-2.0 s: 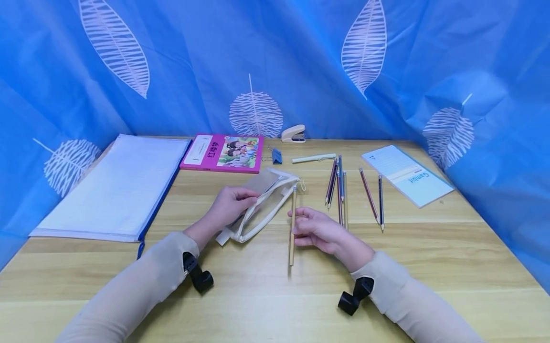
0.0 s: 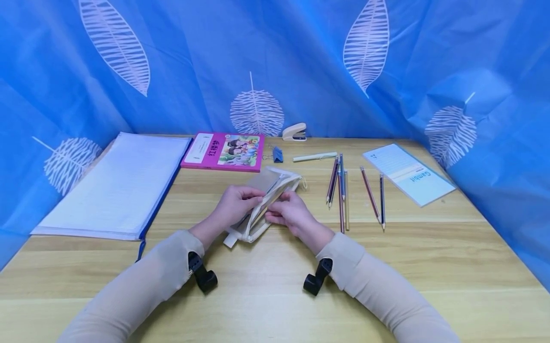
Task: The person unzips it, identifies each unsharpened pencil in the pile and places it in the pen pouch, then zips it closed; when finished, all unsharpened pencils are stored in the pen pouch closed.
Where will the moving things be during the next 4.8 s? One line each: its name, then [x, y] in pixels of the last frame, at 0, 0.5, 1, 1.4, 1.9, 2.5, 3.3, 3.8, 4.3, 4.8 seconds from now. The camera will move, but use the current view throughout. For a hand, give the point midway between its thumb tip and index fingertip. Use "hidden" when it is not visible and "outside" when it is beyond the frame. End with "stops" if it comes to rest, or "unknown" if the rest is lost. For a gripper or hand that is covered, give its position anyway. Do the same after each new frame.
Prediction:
right hand: [271, 202] [276, 200] [275, 199] [278, 199] [304, 199] [348, 192] [349, 202] [348, 202] [349, 201] [356, 204]

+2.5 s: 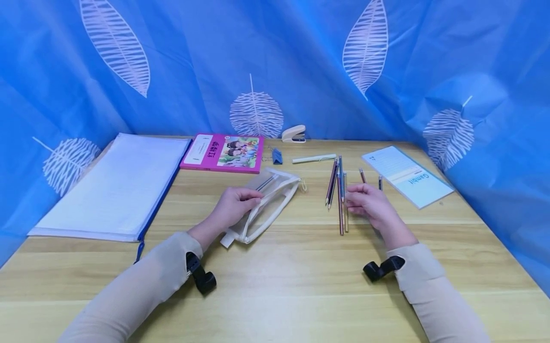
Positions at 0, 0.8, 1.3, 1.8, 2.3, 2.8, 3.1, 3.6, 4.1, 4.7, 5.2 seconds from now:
yellow unsharpened pencil: [345, 202] [345, 202] [348, 203] [348, 205] [354, 207] [356, 203] [342, 204] [317, 222] [302, 223] [287, 220] [293, 222]
right hand: [347, 194] [348, 203] [347, 203] [349, 203] [355, 205] [358, 201] [343, 203] [316, 220] [299, 221] [284, 214] [291, 218]

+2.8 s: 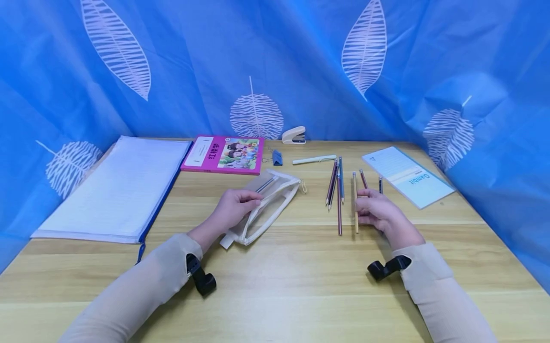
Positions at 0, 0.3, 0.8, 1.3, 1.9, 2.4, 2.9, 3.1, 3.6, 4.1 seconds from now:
yellow unsharpened pencil: [355, 203] [340, 204] [316, 222] [300, 223] [286, 220] [292, 222] [291, 219] [288, 219] [281, 215] [273, 214]
right hand: [357, 202] [342, 204] [316, 220] [299, 221] [284, 215] [291, 219] [291, 217] [287, 215] [280, 210] [273, 208]

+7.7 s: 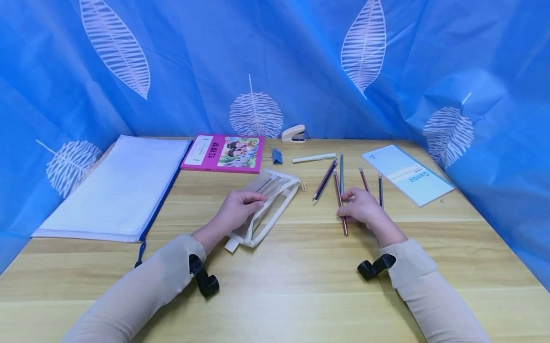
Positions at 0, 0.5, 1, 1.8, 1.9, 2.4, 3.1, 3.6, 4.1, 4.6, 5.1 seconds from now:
red striped unsharpened pencil: [340, 204] [340, 200] [327, 196] [293, 214] [289, 216] [275, 220] [267, 214] [263, 214] hidden hidden hidden
right hand: [341, 207] [342, 205] [332, 199] [295, 221] [292, 223] [278, 223] [268, 214] [265, 213] [262, 215] [262, 217] [285, 206]

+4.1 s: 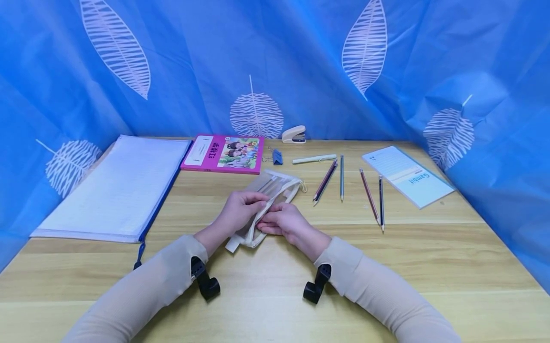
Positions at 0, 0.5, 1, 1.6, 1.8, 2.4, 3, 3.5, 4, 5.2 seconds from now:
translucent mesh pen pouch: [264, 208] [264, 208] [258, 209] [255, 212] [253, 211] [251, 206] [249, 206] [250, 201] [246, 200] [246, 198]
left hand: [267, 201] [266, 202] [259, 204] [250, 206] [248, 205] [241, 196] [243, 201] [251, 199] [285, 193] [278, 202]
right hand: [262, 216] [262, 218] [285, 207] [312, 190] [306, 196] [294, 204] [291, 200] [290, 201] [288, 201] [285, 204]

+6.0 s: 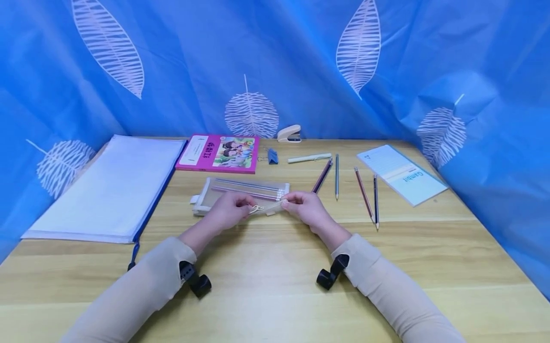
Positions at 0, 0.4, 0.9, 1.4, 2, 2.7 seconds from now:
left hand: [252, 208] [240, 208] [232, 208] [208, 208] [189, 208] [182, 207]

